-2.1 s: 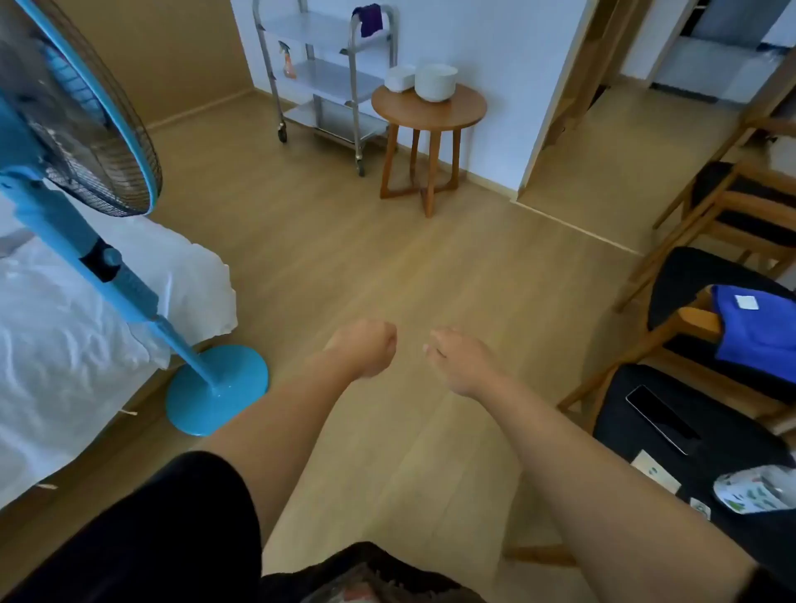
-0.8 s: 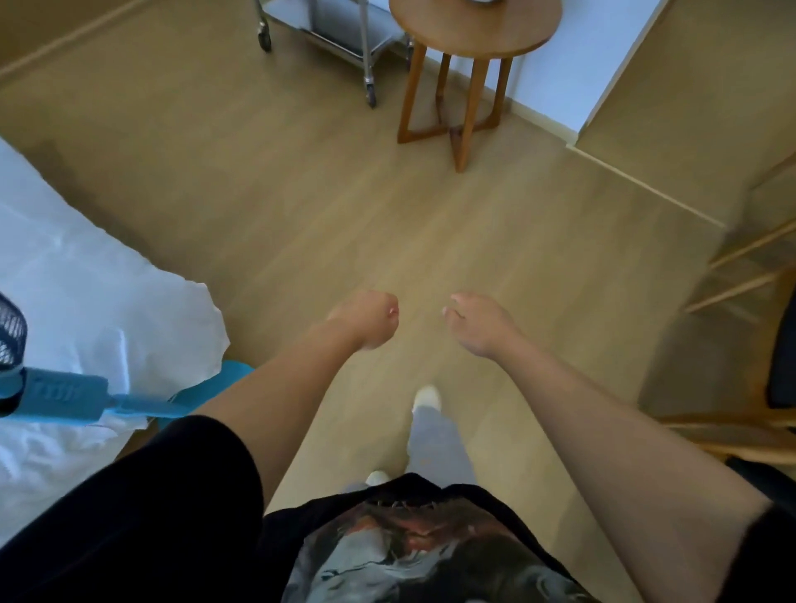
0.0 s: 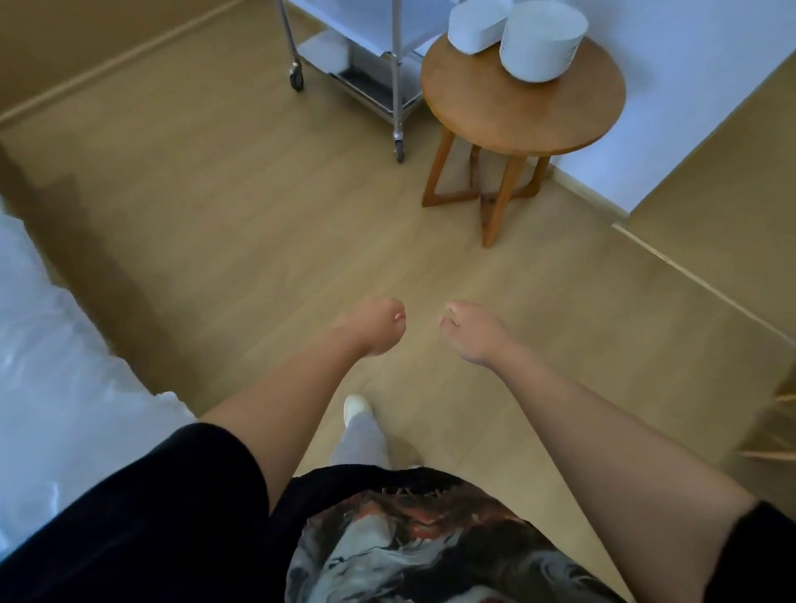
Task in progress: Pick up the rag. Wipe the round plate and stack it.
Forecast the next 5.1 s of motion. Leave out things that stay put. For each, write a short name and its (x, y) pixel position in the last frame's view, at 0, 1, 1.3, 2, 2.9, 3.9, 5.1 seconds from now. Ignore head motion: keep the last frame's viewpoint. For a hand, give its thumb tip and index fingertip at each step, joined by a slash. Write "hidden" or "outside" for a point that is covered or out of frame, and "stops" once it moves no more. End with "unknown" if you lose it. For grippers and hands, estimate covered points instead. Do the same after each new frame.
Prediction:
purple rag: outside outside outside outside outside outside (526, 44)
left hand: (397, 312)/(397, 320) (332, 102)/(332, 116) (342, 48)/(343, 62) outside outside outside (512, 38)/(505, 45)
right hand: (443, 317)/(452, 314) (382, 107)/(392, 116) (391, 52)/(399, 64) outside outside outside (552, 4)/(549, 23)

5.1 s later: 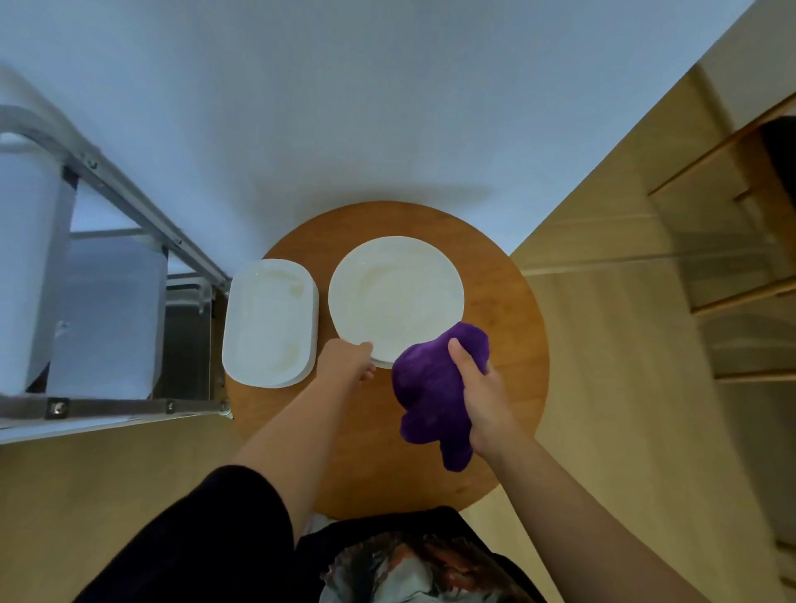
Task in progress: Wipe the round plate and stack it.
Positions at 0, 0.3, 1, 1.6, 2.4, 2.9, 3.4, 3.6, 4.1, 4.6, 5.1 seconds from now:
purple rag: (438, 392) (445, 389) (523, 337) (446, 406) (391, 345) (394, 430) (438, 425) (384, 424) (446, 321) (386, 377) (494, 365)
round white plate: (396, 298) (395, 298) (411, 336) (424, 379) (417, 364) (405, 348) (401, 337) (404, 342) (363, 319) (371, 295) (352, 329)
left hand: (366, 342)/(370, 362) (357, 340)/(362, 351) (347, 344)/(352, 326) (329, 351)/(349, 339) (304, 325)/(333, 307) (283, 319)/(344, 310) (269, 285)/(317, 287) (275, 286)/(334, 294) (221, 286)/(264, 283) (246, 262)/(281, 279) (280, 346)/(310, 307)
right hand: (444, 340)/(448, 348) (446, 341)/(456, 343) (550, 295)/(561, 292) (389, 421)/(462, 349) (318, 389)/(314, 292) (352, 503)/(311, 436) (371, 456)/(367, 390) (286, 508)/(269, 395) (360, 369)/(414, 242) (328, 432)/(323, 366) (413, 394)/(428, 347)

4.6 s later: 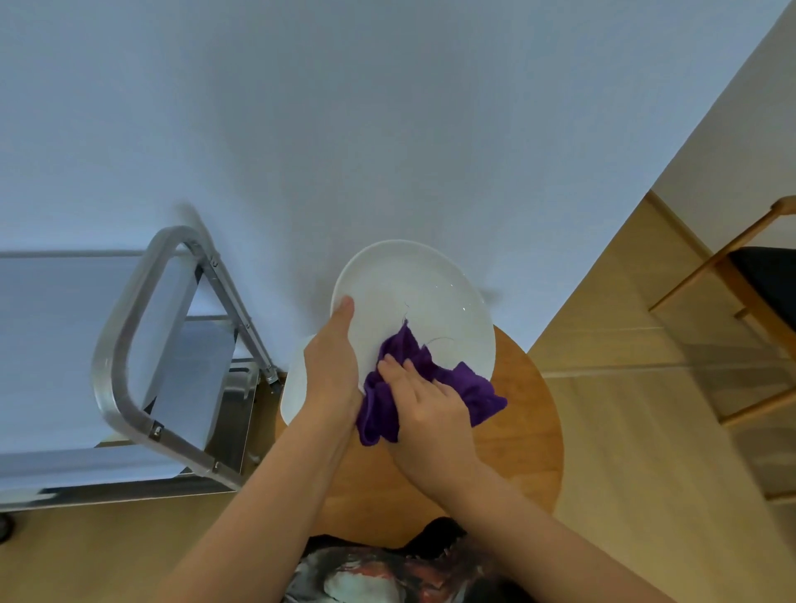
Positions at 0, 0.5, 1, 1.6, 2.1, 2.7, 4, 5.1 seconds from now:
purple rag: (420, 383) (488, 347) (489, 272) (456, 279) (508, 278) (496, 325) (432, 359) (515, 449)
round white plate: (413, 326) (402, 343) (394, 348) (394, 317) (418, 304) (410, 306) (390, 311) (431, 428)
left hand: (348, 293)/(362, 308) (362, 340)/(369, 341) (388, 341)/(361, 314) (384, 326)/(357, 282) (380, 303)/(374, 286) (380, 268)/(395, 267) (361, 280)/(369, 280) (373, 392)/(377, 395)
right hand: (378, 423)/(380, 368) (441, 360)/(450, 332) (444, 307)/(477, 228) (416, 322)/(441, 222) (465, 299)/(481, 257) (473, 312)/(472, 311) (397, 391)/(412, 326) (492, 445)/(499, 435)

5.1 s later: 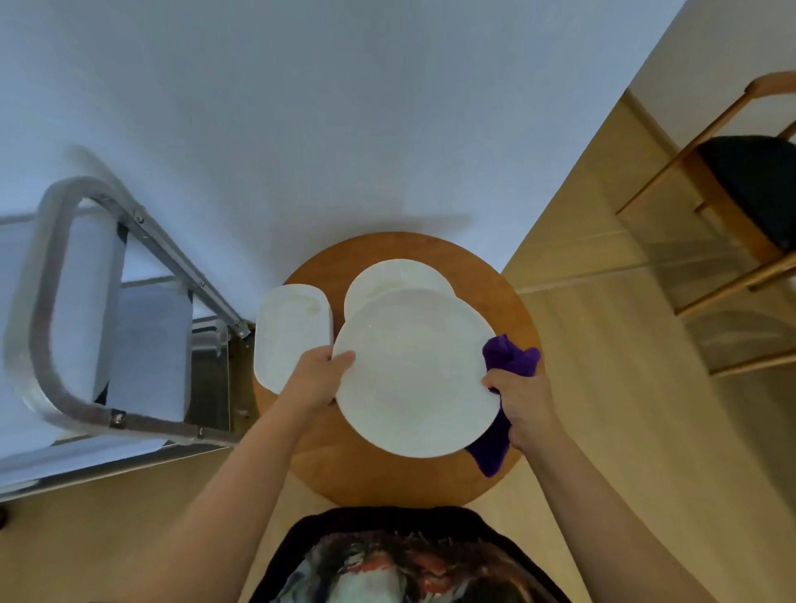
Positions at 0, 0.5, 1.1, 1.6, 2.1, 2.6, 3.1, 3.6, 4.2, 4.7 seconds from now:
purple rag: (505, 385) (527, 379) (501, 379) (494, 367) (471, 342) (495, 331) (512, 356) (472, 316) (415, 339) (441, 414)
round white plate: (417, 373) (453, 416) (453, 422) (453, 432) stops
round white plate: (398, 281) (398, 281) (398, 281) (398, 281) (407, 297) (404, 298) (432, 347) (407, 365) (405, 404) (448, 403)
left hand: (351, 349)/(355, 350) (406, 426)/(408, 414) (411, 439)/(403, 440) (363, 351)/(378, 367) (373, 342)/(364, 354) (359, 333)/(360, 329) (381, 336)/(381, 347) (329, 326)/(353, 333) (335, 351)/(363, 354) (353, 358)/(377, 364)
right hand: (482, 384)/(487, 374) (508, 387)/(522, 375) (485, 390)/(494, 368) (474, 374)/(484, 353) (451, 342)/(462, 319) (477, 321)/(485, 314) (486, 367)/(490, 350) (437, 341)/(464, 299) (366, 359)/(382, 315) (449, 459)/(413, 441)

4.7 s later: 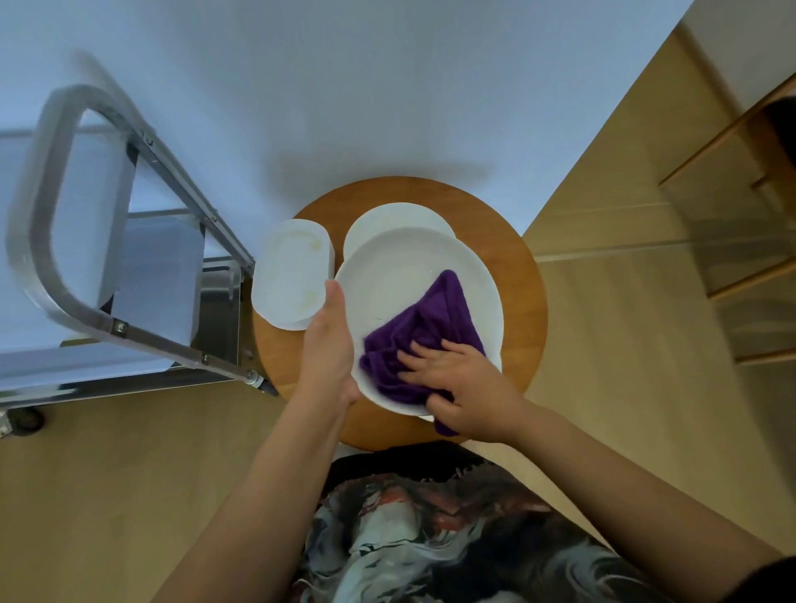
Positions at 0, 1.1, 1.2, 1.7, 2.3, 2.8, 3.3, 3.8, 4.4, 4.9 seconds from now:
purple rag: (420, 344) (481, 362) (477, 346) (468, 349) (478, 345) (447, 331) (471, 328) (514, 340) (568, 300) (598, 217)
round white plate: (418, 321) (509, 365) (504, 361) (461, 304) (419, 288) (433, 250) (428, 260) (443, 284) (440, 291) (447, 294)
left hand: (332, 276)/(359, 287) (401, 306)/(436, 328) (399, 301)/(434, 314) (357, 276)/(377, 288) (315, 220)/(342, 257) (356, 280)/(346, 255) (371, 265)/(357, 254) (348, 280)/(357, 255) (296, 266)/(370, 265) (336, 220)/(367, 272)
right hand: (423, 387)/(389, 367) (446, 434)/(406, 369) (441, 409)/(403, 342) (419, 373)/(443, 296) (457, 360)/(459, 340) (421, 343)/(433, 326) (460, 325)/(469, 320) (489, 337)/(491, 326) (524, 319)/(510, 279) (566, 217)/(550, 209)

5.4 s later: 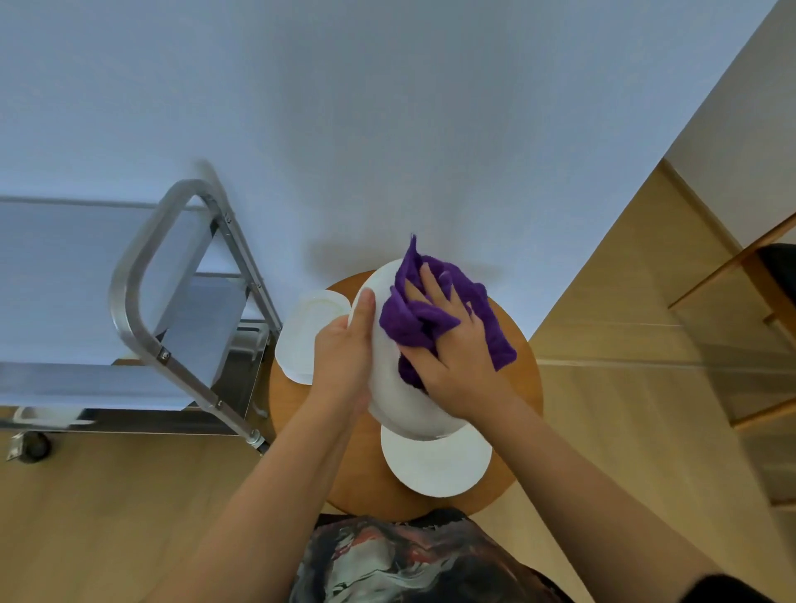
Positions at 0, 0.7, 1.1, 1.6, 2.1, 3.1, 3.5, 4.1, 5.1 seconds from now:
purple rag: (442, 315) (497, 366) (513, 444) (525, 495) (512, 449) (461, 384) (461, 383) (517, 405) (496, 350)
round white plate: (413, 351) (417, 343) (436, 404) (439, 501) (428, 479) (434, 485) stops
round white plate: hidden (411, 323) (411, 323) (411, 323) (411, 323) (409, 324) (408, 325) (434, 360) (430, 366)
left hand: (363, 285)/(384, 319) (402, 303)/(391, 326) (477, 459)/(431, 445) (385, 477)/(392, 478) (386, 467)/(392, 469) (379, 354)/(379, 368) (374, 352)/(381, 354) (360, 323)/(384, 334) (365, 324)/(391, 321)
right hand: (397, 328)/(404, 270) (498, 337)/(490, 336) (495, 418)/(494, 408) (501, 489)/(503, 478) (495, 458)/(500, 454) (447, 382)/(454, 375) (448, 373)/(457, 370) (485, 400)/(483, 376) (434, 344)/(504, 312)

